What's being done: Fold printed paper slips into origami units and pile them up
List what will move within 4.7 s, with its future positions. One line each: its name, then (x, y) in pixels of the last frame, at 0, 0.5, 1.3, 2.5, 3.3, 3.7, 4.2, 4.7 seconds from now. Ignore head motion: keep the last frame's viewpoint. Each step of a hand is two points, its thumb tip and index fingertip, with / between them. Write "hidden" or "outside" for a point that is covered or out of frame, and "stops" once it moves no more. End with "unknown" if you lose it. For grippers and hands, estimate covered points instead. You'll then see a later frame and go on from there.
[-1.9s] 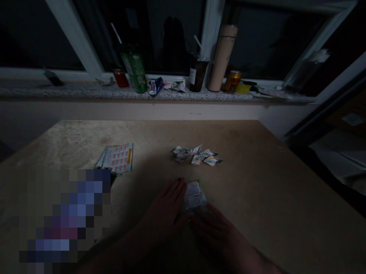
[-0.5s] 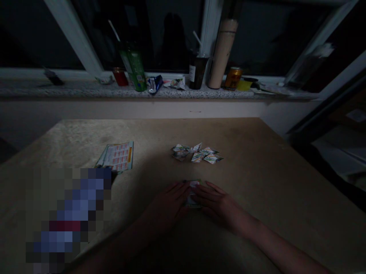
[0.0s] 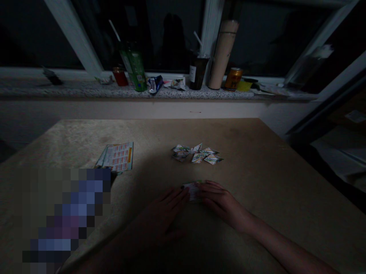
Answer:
left hand: (183, 233)/(191, 197) (182, 228)/(190, 195) (194, 239)/(199, 198) (193, 235)/(195, 193) (197, 238)/(195, 193) (185, 230)/(191, 196) (187, 229)/(195, 196) (192, 235)/(195, 197)
right hand: (204, 201)/(194, 197) (198, 183)/(200, 185) (196, 183)/(198, 182) (196, 182)/(199, 181) (204, 226)/(194, 200) (202, 225)/(193, 199) stops

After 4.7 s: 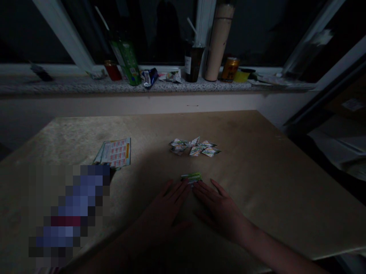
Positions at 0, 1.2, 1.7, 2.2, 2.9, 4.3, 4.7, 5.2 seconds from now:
left hand: (191, 224)/(193, 189) (187, 220)/(192, 192) (188, 224)/(192, 193) (188, 224)/(192, 193) (188, 207)/(191, 184) (184, 207)/(192, 187) (185, 222)/(194, 190) (188, 226)/(193, 188)
right hand: (200, 212)/(192, 190) (200, 212)/(191, 191) (200, 211)/(191, 191) (206, 203)/(198, 188) (208, 200)/(200, 190) (204, 195)/(196, 183) (204, 195)/(198, 183) (197, 184)/(197, 178)

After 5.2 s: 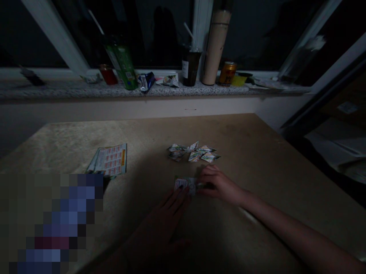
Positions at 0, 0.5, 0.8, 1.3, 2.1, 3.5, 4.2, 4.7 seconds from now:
right hand: (197, 193)/(196, 186) (191, 185)/(195, 183) (191, 184)/(194, 184) (191, 184)/(193, 183) (201, 208)/(193, 196) (204, 200)/(195, 192) (201, 210)/(188, 199) (202, 207)/(190, 196)

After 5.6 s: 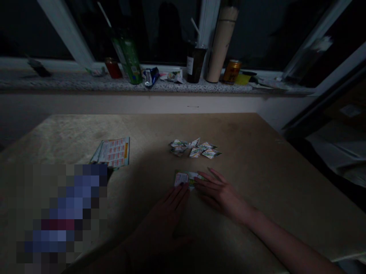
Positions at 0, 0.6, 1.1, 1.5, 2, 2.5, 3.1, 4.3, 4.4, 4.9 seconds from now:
left hand: (191, 240)/(192, 194) (191, 241)/(192, 193) (190, 238)/(192, 194) (188, 225)/(193, 193) (191, 193)/(192, 183) (182, 194)/(190, 191) (181, 185)/(184, 177) (196, 217)/(198, 184) stops
right hand: (203, 197)/(193, 188) (206, 192)/(197, 185) (208, 190)/(199, 183) (207, 188)/(199, 183) (206, 189)/(200, 187) (198, 196)/(190, 186) (203, 183)/(200, 183) (200, 180)/(203, 178) (200, 180)/(203, 177) (200, 183)/(205, 187)

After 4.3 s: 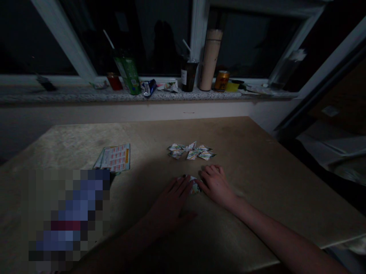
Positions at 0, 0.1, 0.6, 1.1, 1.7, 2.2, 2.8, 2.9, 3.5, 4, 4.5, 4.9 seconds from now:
green and white printed paper slip: (192, 185) (192, 185) (192, 184) (192, 184) (188, 187) (185, 189) (185, 188) (185, 188) (187, 186) stops
left hand: (195, 215)/(196, 184) (195, 214)/(195, 183) (194, 214)/(194, 183) (194, 216)/(192, 182) (190, 210)/(191, 181) (184, 203)/(187, 179) (184, 202)/(186, 179) (183, 199)/(186, 179) (182, 197)/(186, 179) (181, 222)/(184, 192) (181, 227)/(185, 193) (178, 227)/(184, 193)
right hand: (197, 180)/(200, 179) (198, 181)/(201, 178) (197, 183)/(203, 186) (197, 189)/(195, 183) (194, 196)/(187, 183) (193, 201)/(182, 192) stops

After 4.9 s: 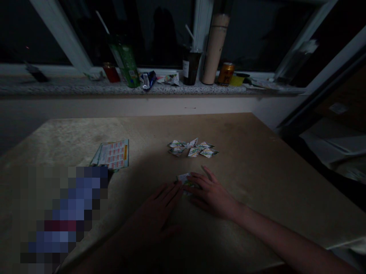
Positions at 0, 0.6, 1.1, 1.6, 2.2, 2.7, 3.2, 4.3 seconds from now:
right hand: (193, 200)/(183, 189) (193, 199)/(186, 181) (192, 194)/(188, 176) (191, 197)/(188, 176) (199, 200)/(189, 190) (201, 203)/(189, 198) (201, 205)/(191, 199) (192, 201)/(187, 183)

